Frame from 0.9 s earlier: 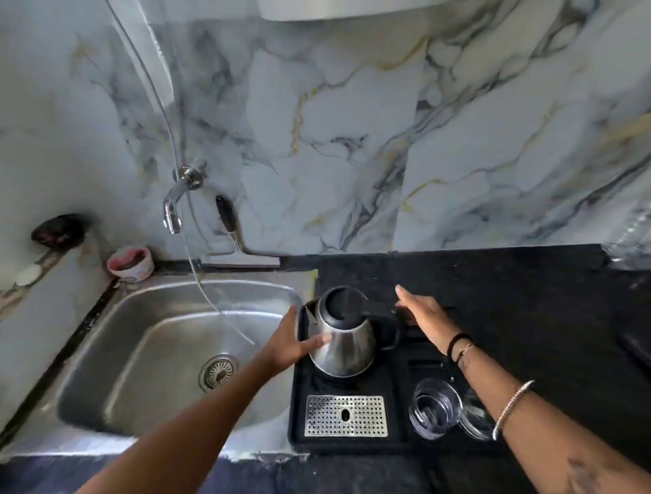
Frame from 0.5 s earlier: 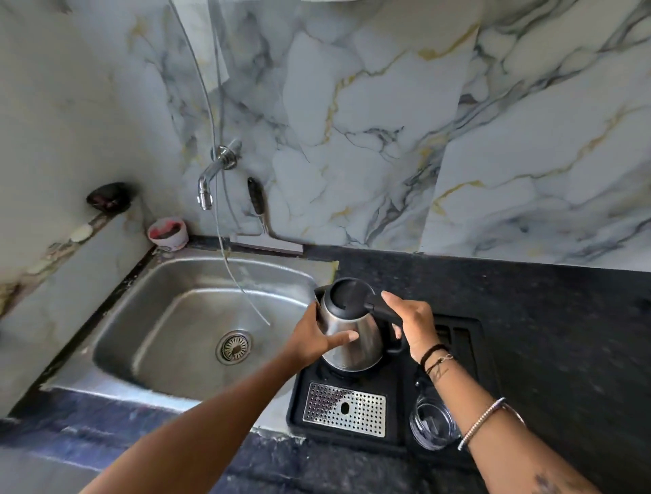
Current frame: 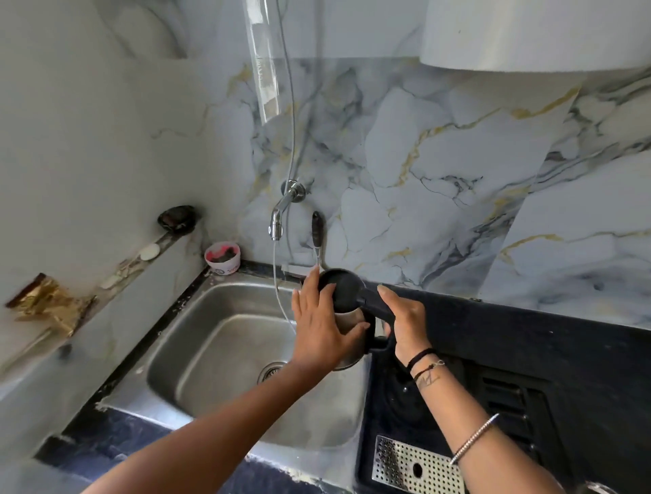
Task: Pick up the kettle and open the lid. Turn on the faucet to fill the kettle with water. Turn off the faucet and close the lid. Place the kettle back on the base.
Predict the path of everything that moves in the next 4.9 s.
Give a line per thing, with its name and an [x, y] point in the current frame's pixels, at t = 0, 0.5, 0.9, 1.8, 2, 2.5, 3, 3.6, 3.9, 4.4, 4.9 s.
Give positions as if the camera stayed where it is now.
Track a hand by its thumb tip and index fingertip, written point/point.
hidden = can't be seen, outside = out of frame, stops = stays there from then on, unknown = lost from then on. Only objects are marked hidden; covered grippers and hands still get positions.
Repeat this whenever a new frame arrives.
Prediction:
steel kettle with black lid and handle: [342, 319] [215, 283] [207, 265] [237, 265] [232, 270] [234, 264] [234, 265] [239, 264] [257, 263] [287, 271] [362, 347]
chrome faucet knob: [275, 230] [275, 230] [275, 230] [259, 226] [249, 230] [249, 220] [243, 215] [205, 204] stops
left hand: [362, 322]/[332, 286] [247, 289]/[257, 248] [243, 267]/[241, 232] [240, 217]/[232, 229] [237, 224]/[234, 231] [239, 216]/[241, 217] [245, 217]/[232, 223] [253, 248]/[260, 219] [256, 280]/[247, 222] [295, 298]/[257, 229] [365, 377]/[344, 312]
right hand: [373, 287]/[376, 306] [262, 264]/[256, 270] [267, 259]/[260, 262] [268, 242]/[266, 248] [265, 247]/[263, 255] [267, 239]/[264, 244] [267, 240]/[262, 245] [281, 237]/[274, 246] [300, 234]/[299, 245] [330, 238]/[333, 251] [408, 310]/[401, 323]

